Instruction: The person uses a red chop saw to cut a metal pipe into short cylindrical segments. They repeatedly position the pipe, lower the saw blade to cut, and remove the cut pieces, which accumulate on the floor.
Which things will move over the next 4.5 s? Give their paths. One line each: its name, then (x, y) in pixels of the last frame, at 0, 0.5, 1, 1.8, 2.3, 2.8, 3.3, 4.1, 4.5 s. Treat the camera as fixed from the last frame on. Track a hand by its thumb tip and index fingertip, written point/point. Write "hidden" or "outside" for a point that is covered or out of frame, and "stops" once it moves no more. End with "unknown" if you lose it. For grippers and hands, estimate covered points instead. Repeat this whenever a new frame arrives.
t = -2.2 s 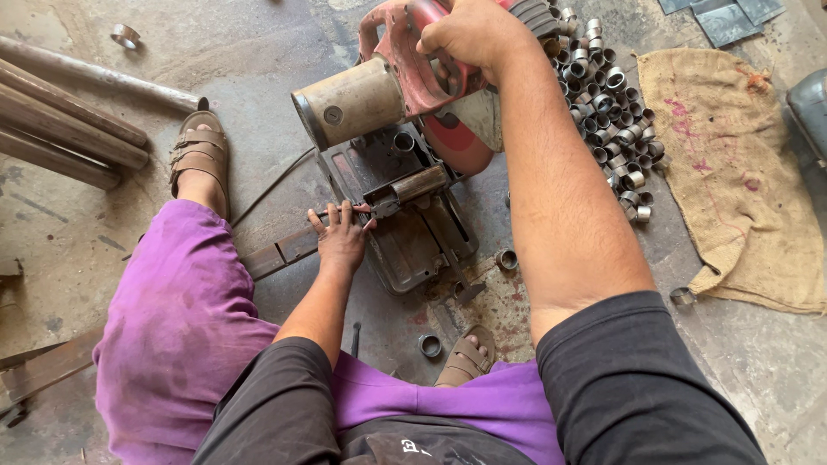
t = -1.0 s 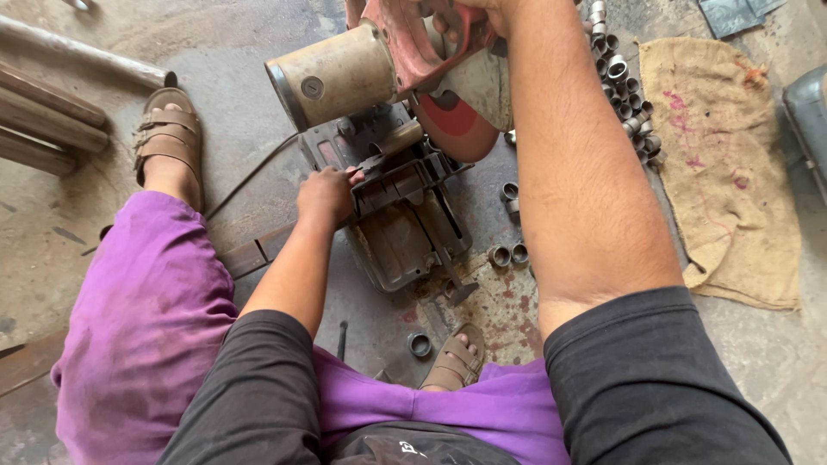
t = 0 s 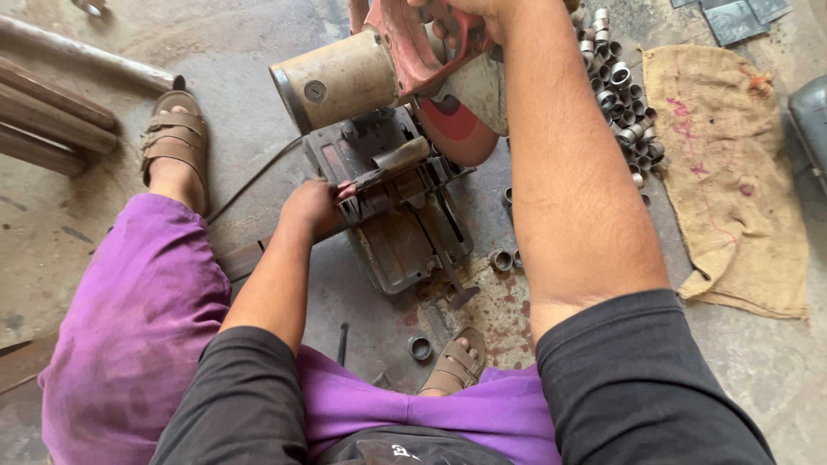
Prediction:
red chop saw: (402, 80) (399, 86) (395, 86) (401, 104) (401, 115) stops
red-handled pliers: (362, 183) (368, 202) (376, 196) stops
short metal pipe: (403, 156) (410, 177) (417, 172) (415, 174) stops
left hand: (341, 200)/(339, 201) (344, 222)/(347, 219) (348, 216)/(353, 211) (360, 206)/(354, 208) (352, 214)/(353, 211) (357, 211)/(350, 210) (354, 219)/(352, 207) (369, 209)/(352, 208) (362, 211)/(352, 207)
right hand: (430, 21)/(440, 15) (416, 22)/(429, 13) (413, 24)/(417, 20) (433, 79)/(420, 9) (434, 99)/(424, 28) stops

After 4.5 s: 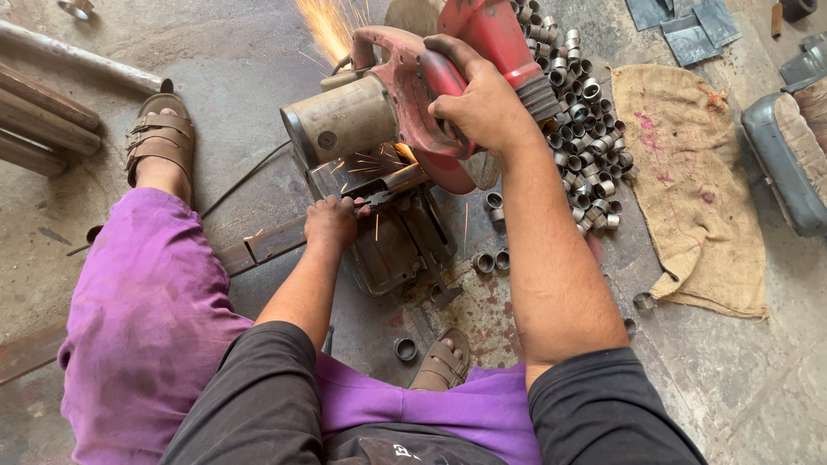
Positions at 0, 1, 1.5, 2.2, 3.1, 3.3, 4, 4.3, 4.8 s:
red chop saw: (402, 123) (403, 125) (404, 127) (406, 130) (406, 137) (407, 139) (408, 142) stops
right hand: (438, 110)/(428, 42) (439, 117)/(432, 52) (441, 122)/(434, 57) (443, 131)/(437, 67) (444, 149)/(441, 86) (444, 150)/(442, 88) (445, 160)/(445, 101) (447, 164)/(447, 105) (446, 169)/(448, 112)

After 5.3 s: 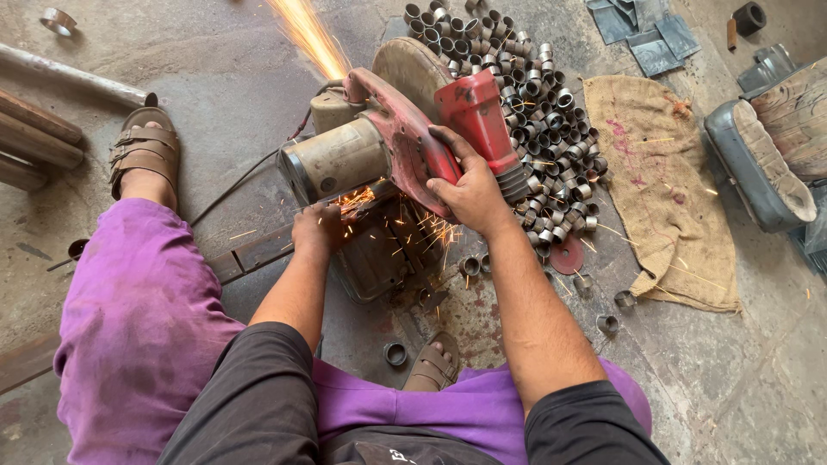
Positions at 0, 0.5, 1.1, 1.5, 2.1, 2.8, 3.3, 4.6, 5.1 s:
red chop saw: (392, 159) (392, 161) (394, 162) (395, 164) (379, 102) (373, 99) (372, 96) (366, 119) (367, 124)
red-handled pliers: (357, 211) (357, 210) (359, 209) (361, 205) (365, 216) (358, 193) (361, 203) stops
short metal pipe: (384, 190) (383, 191) (383, 190) (385, 190) (401, 200) (387, 169) (393, 181) stops
right hand: (430, 185)/(431, 129) (429, 188)/(430, 133) (431, 190)/(432, 137) (434, 197)/(435, 144) (398, 57)/outside (391, 44)/outside (389, 45)/(388, 12) (398, 102)/(387, 34) (403, 115)/(392, 50)

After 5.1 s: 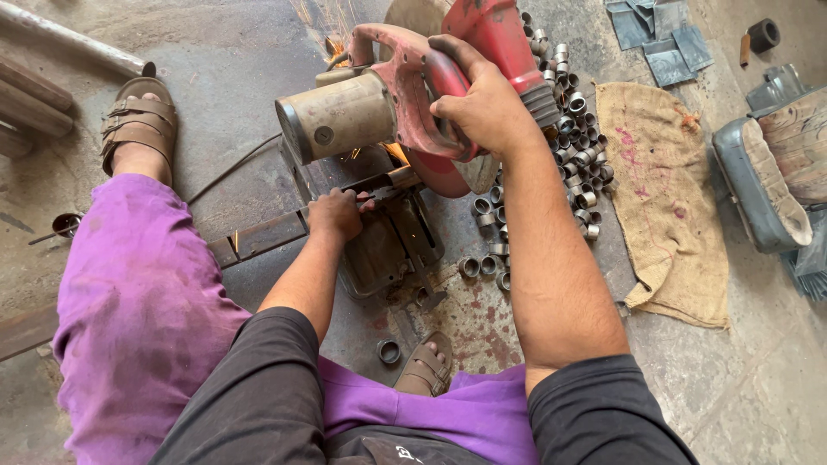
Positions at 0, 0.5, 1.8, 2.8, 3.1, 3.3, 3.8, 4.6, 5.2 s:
red chop saw: (401, 116) (402, 119) (404, 122) (405, 128) (405, 128) (404, 130) (406, 133) (409, 140) (409, 143)
right hand: (439, 110)/(433, 42) (440, 114)/(438, 47) (441, 121)/(440, 54) (444, 135)/(443, 69) (445, 140)/(446, 77) (443, 142)/(445, 78) (445, 153)/(447, 92) (449, 164)/(452, 106) (449, 171)/(454, 115)

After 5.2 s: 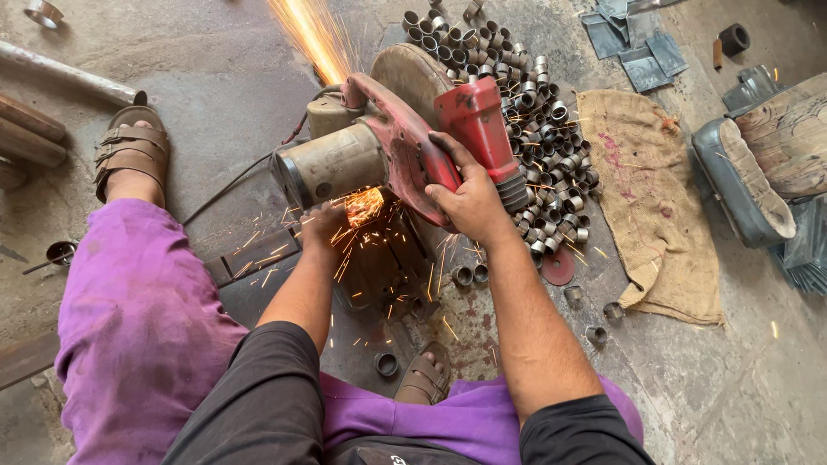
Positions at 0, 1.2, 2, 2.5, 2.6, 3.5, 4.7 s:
red chop saw: (389, 164) (390, 168) (391, 170) (378, 124) (377, 112) (370, 108) (373, 127)
red-handled pliers: (358, 216) (356, 217) (359, 216) (359, 211) (362, 210) (368, 206) (371, 201)
left hand: (342, 224)/(338, 217) (346, 227)/(340, 219) (357, 221)/(342, 215) (346, 225)/(340, 219) (348, 226)/(345, 220) (352, 220)/(350, 215) (365, 210)/(355, 209)
right hand: (430, 190)/(432, 135) (429, 199)/(434, 146) (429, 206)/(435, 154) (410, 105)/(405, 43) (401, 76)/(396, 13) (387, 66)/(385, 5) (401, 115)/(393, 46)

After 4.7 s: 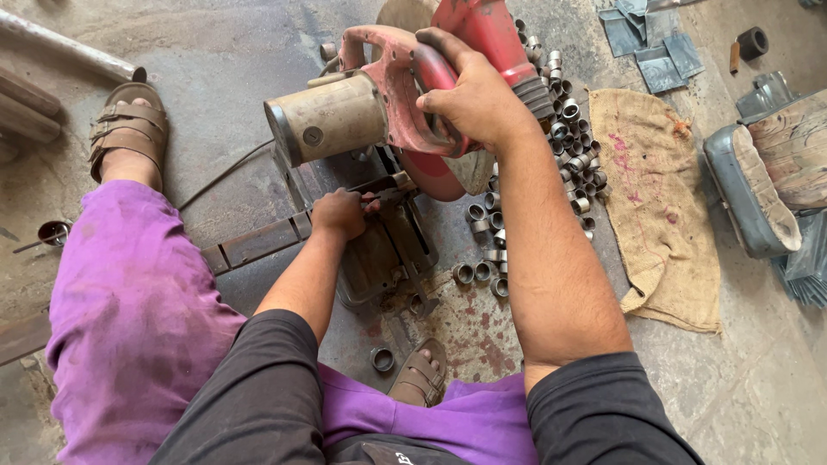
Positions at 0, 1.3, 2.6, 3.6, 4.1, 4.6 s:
right hand: (424, 106)/(419, 34) (425, 100)/(421, 26) (428, 87)/(427, 21) (430, 120)/(427, 52) stops

